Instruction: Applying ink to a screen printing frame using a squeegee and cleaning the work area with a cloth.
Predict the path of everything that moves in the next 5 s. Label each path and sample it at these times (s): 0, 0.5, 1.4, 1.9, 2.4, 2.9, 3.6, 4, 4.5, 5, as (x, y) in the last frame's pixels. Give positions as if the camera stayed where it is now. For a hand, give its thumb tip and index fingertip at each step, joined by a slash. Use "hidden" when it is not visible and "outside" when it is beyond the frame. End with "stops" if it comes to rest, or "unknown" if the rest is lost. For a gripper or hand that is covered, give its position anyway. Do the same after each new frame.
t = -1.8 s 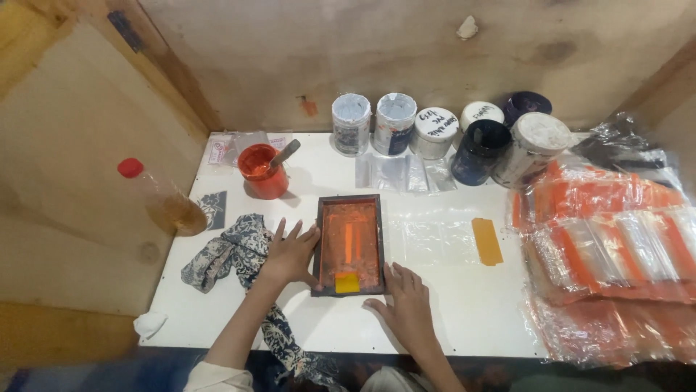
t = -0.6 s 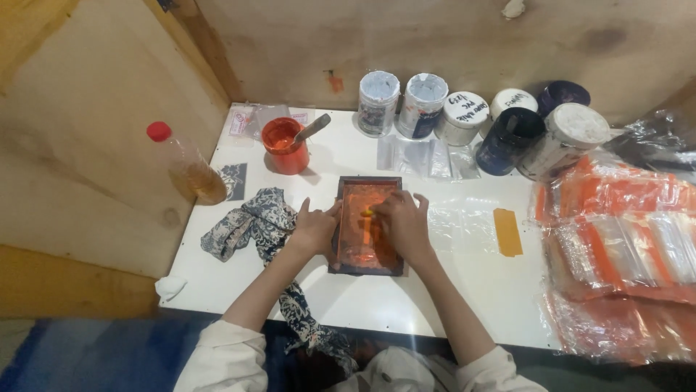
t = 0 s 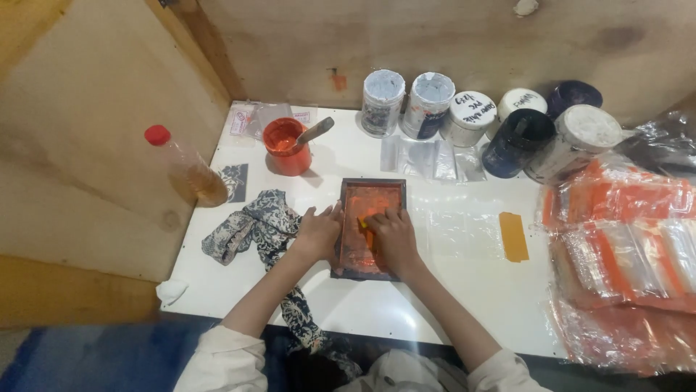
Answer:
small yellow squeegee: (365, 228) (368, 235) (366, 228) (375, 208) (366, 252) (366, 252) (369, 215) (368, 255) (374, 199) (378, 229)
left hand: (337, 269)/(343, 214) (337, 273)/(342, 216) (335, 268)/(343, 219) (334, 268)/(341, 219) (332, 267)/(340, 221) (328, 260)/(342, 222) (328, 264)/(341, 222) (330, 248)/(342, 223) (326, 234)/(337, 224) (324, 238)/(340, 222)
right hand: (368, 233)/(365, 226) (375, 243)/(374, 235) (365, 237)/(365, 233) (380, 214)/(378, 210) (370, 253)/(367, 248) (369, 257)/(367, 251) (367, 218)/(367, 216) (378, 259)/(372, 254) (376, 196)/(377, 198) (384, 230)/(382, 226)

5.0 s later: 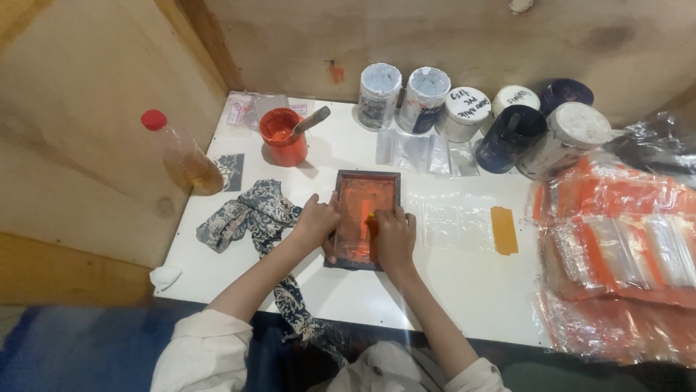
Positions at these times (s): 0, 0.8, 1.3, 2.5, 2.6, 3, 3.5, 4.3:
small yellow squeegee: (372, 221) (359, 214) (364, 196) (350, 252) (355, 253) (377, 245) (364, 227) (362, 207)
left hand: (318, 228)/(334, 213) (317, 227)/(333, 214) (324, 224)/(333, 214) (326, 250)/(335, 213) (328, 254)/(336, 212) (322, 246)/(333, 211) (319, 238)/(333, 212) (329, 252)/(332, 220)
right hand: (377, 222)/(375, 218) (363, 220)/(362, 216) (365, 200)/(367, 196) (350, 254)/(352, 247) (355, 254)/(357, 249) (384, 241)/(379, 239) (364, 235)/(363, 229) (364, 213)/(362, 208)

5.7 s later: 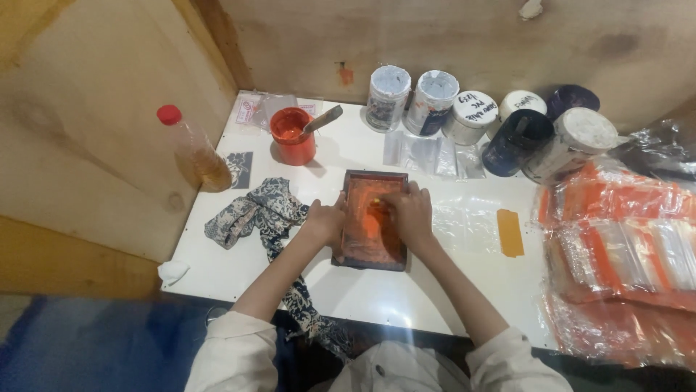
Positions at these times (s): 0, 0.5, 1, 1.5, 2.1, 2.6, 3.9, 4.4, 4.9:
small yellow squeegee: (377, 203) (377, 229) (369, 203) (372, 221) (369, 199) (361, 230) (376, 205) (375, 220) (371, 244)
left hand: (336, 258)/(343, 212) (333, 259)/(344, 210) (332, 260)/(342, 213) (334, 256)/(343, 214) (337, 253)/(342, 233) (330, 256)/(344, 216) (340, 245)/(347, 216) (335, 241)/(350, 213) (335, 240)/(349, 215)
right hand: (385, 205)/(380, 204) (377, 231)/(378, 229) (376, 206)/(370, 204) (379, 223)/(376, 218) (373, 201)/(369, 200) (371, 242)/(362, 226) (380, 207)/(378, 204) (377, 226)/(376, 220) (380, 244)/(374, 238)

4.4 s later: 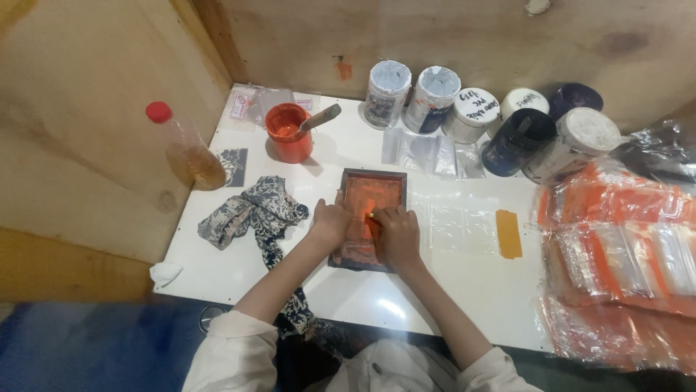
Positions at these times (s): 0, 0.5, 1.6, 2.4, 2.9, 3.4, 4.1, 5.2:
dark screen printing frame with orange mesh: (371, 220) (370, 218) (372, 218) (371, 221) (374, 222) (369, 215) (365, 211) (355, 226)
small yellow squeegee: (372, 218) (367, 242) (374, 192) (361, 246) (365, 253) (361, 252) (351, 249) (345, 274)
left hand: (331, 241)/(346, 212) (331, 239)/(345, 213) (335, 258)/(342, 213) (341, 249)/(344, 217) (344, 269)/(344, 208) (340, 206)/(332, 209) (339, 204)/(331, 213) (322, 225)/(314, 228)
right hand: (374, 225)/(373, 219) (376, 243)/(371, 237) (378, 196)/(373, 191) (369, 247)/(362, 244) (382, 256)/(381, 247) (416, 241)/(434, 215) (414, 241)/(432, 215) (419, 254)/(413, 234)

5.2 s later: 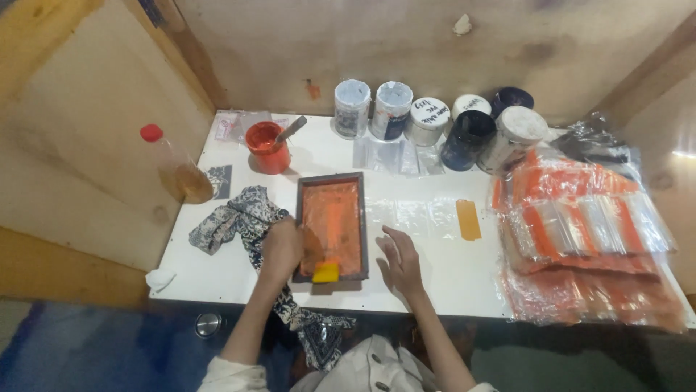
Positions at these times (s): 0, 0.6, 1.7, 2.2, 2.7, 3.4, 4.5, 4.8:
dark screen printing frame with orange mesh: (332, 228) (390, 222) (382, 221) stops
small yellow squeegee: (326, 272) (386, 262) (381, 254) stops
left hand: (302, 228)/(296, 232) (365, 219)/(357, 220) (335, 222)/(336, 212) (336, 222)/(339, 215) (336, 222)/(340, 215) (335, 221)/(338, 214) (335, 223)/(339, 215) (333, 221)/(336, 209)
right hand: (388, 246)/(384, 230) (401, 271)/(400, 261) (397, 265)/(400, 251) (395, 267)/(399, 258) (398, 267)/(398, 256) (398, 266)/(396, 256) (402, 269)/(396, 252) (402, 269)/(397, 250)

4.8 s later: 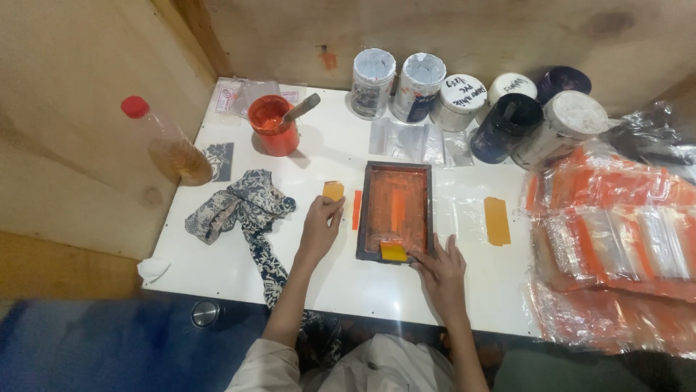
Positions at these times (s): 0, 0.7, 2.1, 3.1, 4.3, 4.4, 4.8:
small yellow squeegee: (393, 253) (393, 253) (385, 237) (390, 240) (387, 219) (387, 228) (399, 228)
left hand: (341, 209)/(345, 195) (364, 222)/(366, 198) (364, 260)/(374, 195) (359, 256)/(374, 195) stops
right hand: (415, 266)/(410, 246) (430, 260)/(425, 245) (394, 239)/(389, 234) (399, 246)/(391, 243) (391, 228)/(388, 219) (393, 235)/(388, 228) (404, 227)/(400, 226)

